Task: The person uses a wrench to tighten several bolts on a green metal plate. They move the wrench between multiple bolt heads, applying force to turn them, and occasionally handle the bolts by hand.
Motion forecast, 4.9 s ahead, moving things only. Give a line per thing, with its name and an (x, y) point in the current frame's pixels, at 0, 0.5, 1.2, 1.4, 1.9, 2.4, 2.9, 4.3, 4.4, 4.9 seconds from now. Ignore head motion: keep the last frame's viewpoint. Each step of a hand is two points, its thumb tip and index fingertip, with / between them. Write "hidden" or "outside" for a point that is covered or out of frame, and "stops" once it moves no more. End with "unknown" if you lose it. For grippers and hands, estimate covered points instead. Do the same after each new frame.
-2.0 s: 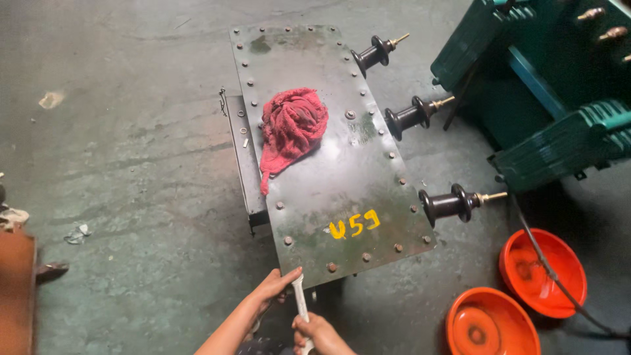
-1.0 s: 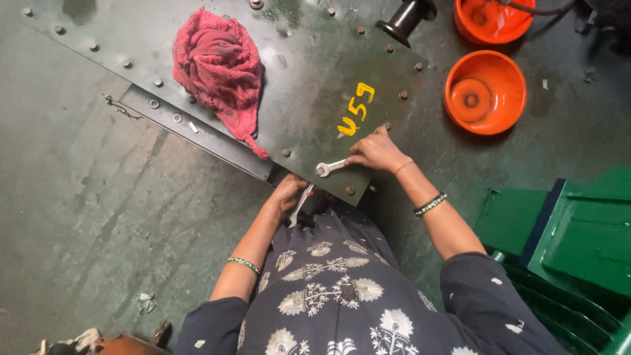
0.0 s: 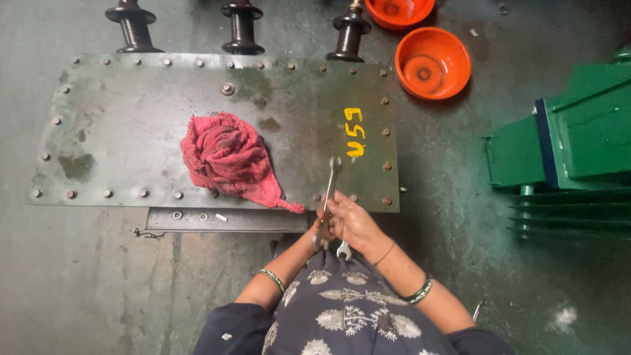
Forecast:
silver open-ended wrench: (327, 197) (381, 177) (391, 188) (400, 183) (393, 186) (374, 220) (392, 182) (394, 181) (390, 179) (371, 219)
silver open-ended wrench: (345, 242) (338, 226) (349, 227) (349, 224) (351, 223) (352, 222) (348, 222) stops
hex bolt: (353, 198) (353, 198) (359, 198) (360, 192) stops
left hand: (328, 200)/(343, 204) (339, 196)/(357, 210) (346, 192)/(362, 203) (352, 188)/(367, 198) stops
right hand: (334, 201)/(326, 201) (370, 187)/(377, 179) (380, 193)/(386, 188) (389, 187)/(395, 185) (385, 187)/(396, 187) (365, 209)/(370, 212) (381, 183)/(387, 184) (380, 184)/(390, 184) (376, 184)/(386, 181) (371, 217)/(374, 223)

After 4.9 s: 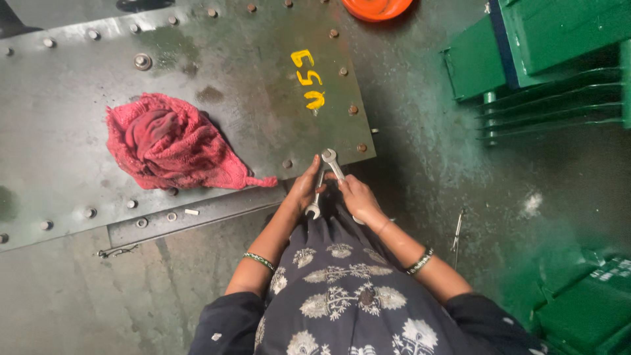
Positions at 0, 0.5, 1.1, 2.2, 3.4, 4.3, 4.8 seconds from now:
silver open-ended wrench: (342, 182) (360, 138) (359, 157) (357, 145) (359, 150) (369, 156) (356, 139)
left hand: (316, 155)/(332, 161) (317, 157)/(328, 164) (316, 155)/(321, 171) (318, 154)/(323, 176) (320, 154)/(320, 175) (316, 154)/(320, 176) (317, 153)/(322, 170)
right hand: (341, 181)/(346, 185) (348, 145)/(361, 140) (356, 165)/(376, 163) (358, 144)/(374, 146) (361, 142)/(378, 148) (376, 149)/(390, 160) (357, 132)/(377, 133)

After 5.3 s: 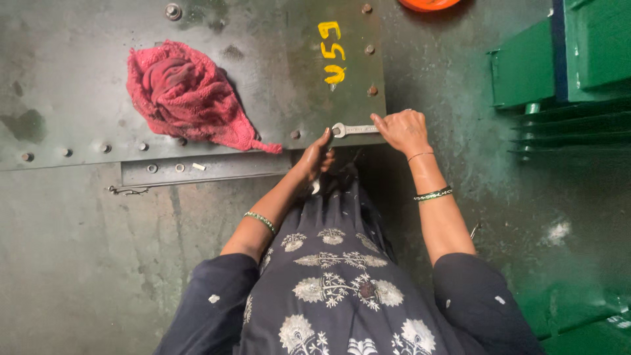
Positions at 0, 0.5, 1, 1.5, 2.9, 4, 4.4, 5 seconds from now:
silver open-ended wrench: (369, 128) (370, 150) (369, 121) (373, 127) (339, 160) (333, 155) (348, 160) (336, 160)
hex bolt: (336, 130) (343, 129) (338, 137) (341, 131) (342, 141) (345, 152) (339, 157) (348, 151)
left hand: (326, 130)/(331, 146) (328, 130)/(331, 151) (327, 136)/(334, 150) (330, 128)/(334, 147) (330, 140)/(337, 153) (326, 157)/(333, 175) (329, 160)/(331, 178) (334, 152)/(351, 166)
right hand: (372, 121)/(389, 134) (376, 153)/(387, 168) (373, 113)/(395, 117) (378, 121)/(395, 131) (336, 170)/(335, 185) (335, 154)/(323, 176) (349, 157)/(359, 178) (329, 164)/(328, 182)

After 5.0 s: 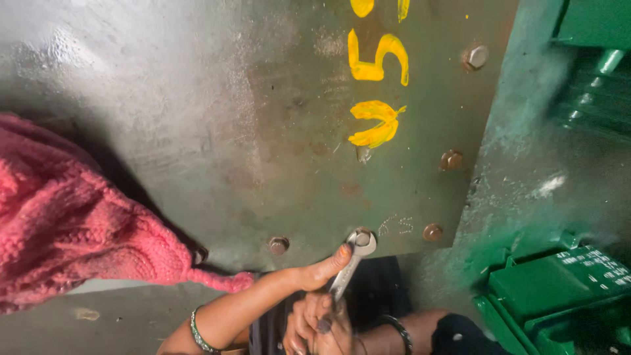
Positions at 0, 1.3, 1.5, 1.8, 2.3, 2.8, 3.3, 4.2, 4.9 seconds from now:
silver open-ended wrench: (342, 280) (372, 272) (365, 268) (364, 272) (345, 267) outside (91, 283) outside (346, 336)
silver open-ended wrench: hidden (292, 295) (299, 282) (297, 298) (297, 279) (297, 238) (232, 285) hidden (246, 290)
red knitted cloth: (64, 222) (64, 222) (64, 222) (64, 222) (64, 222) (64, 222) outside outside outside
hex bolt: (362, 238) (345, 237) (355, 223) (355, 228) (349, 215) (351, 209) stops
left hand: (339, 248)/(359, 256) (333, 241)/(340, 258) (333, 234)/(340, 251) (336, 228)/(343, 243) (329, 216)/(327, 242) (324, 202)/(319, 220) (236, 301)/(250, 274) (235, 288)/(244, 252) (251, 267)/(269, 256)
right hand: (330, 307)/(320, 331) (373, 299)/(393, 309) (356, 294)/(367, 300) (354, 293)/(366, 312) (336, 281)/(335, 311) outside (103, 319)/(174, 280) outside outside/(377, 319)

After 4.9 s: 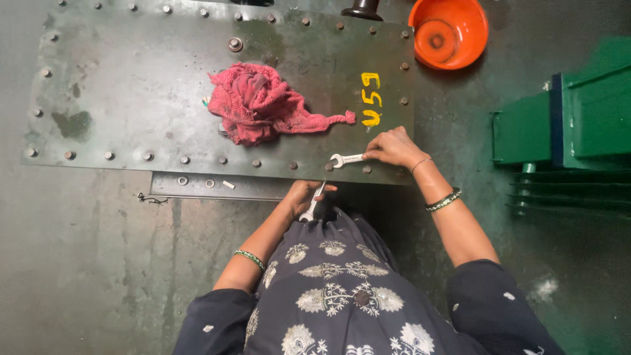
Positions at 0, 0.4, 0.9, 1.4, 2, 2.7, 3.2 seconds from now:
silver open-ended wrench: (361, 157) (350, 162) (286, 161) (354, 154) (345, 175) (347, 149) (325, 190)
silver open-ended wrench: (314, 202) (304, 196) (302, 194) (301, 192) (304, 192) stops
left hand: (319, 182)/(326, 181) (310, 160)/(325, 172) (298, 165)/(317, 176) (310, 165)/(321, 175) stops
right hand: (366, 156)/(370, 153) (351, 162)/(357, 162) (291, 159)/(288, 157) (343, 153)/(355, 151) (334, 172)/(342, 179) (340, 150)/(349, 148) (322, 181)/(323, 193)

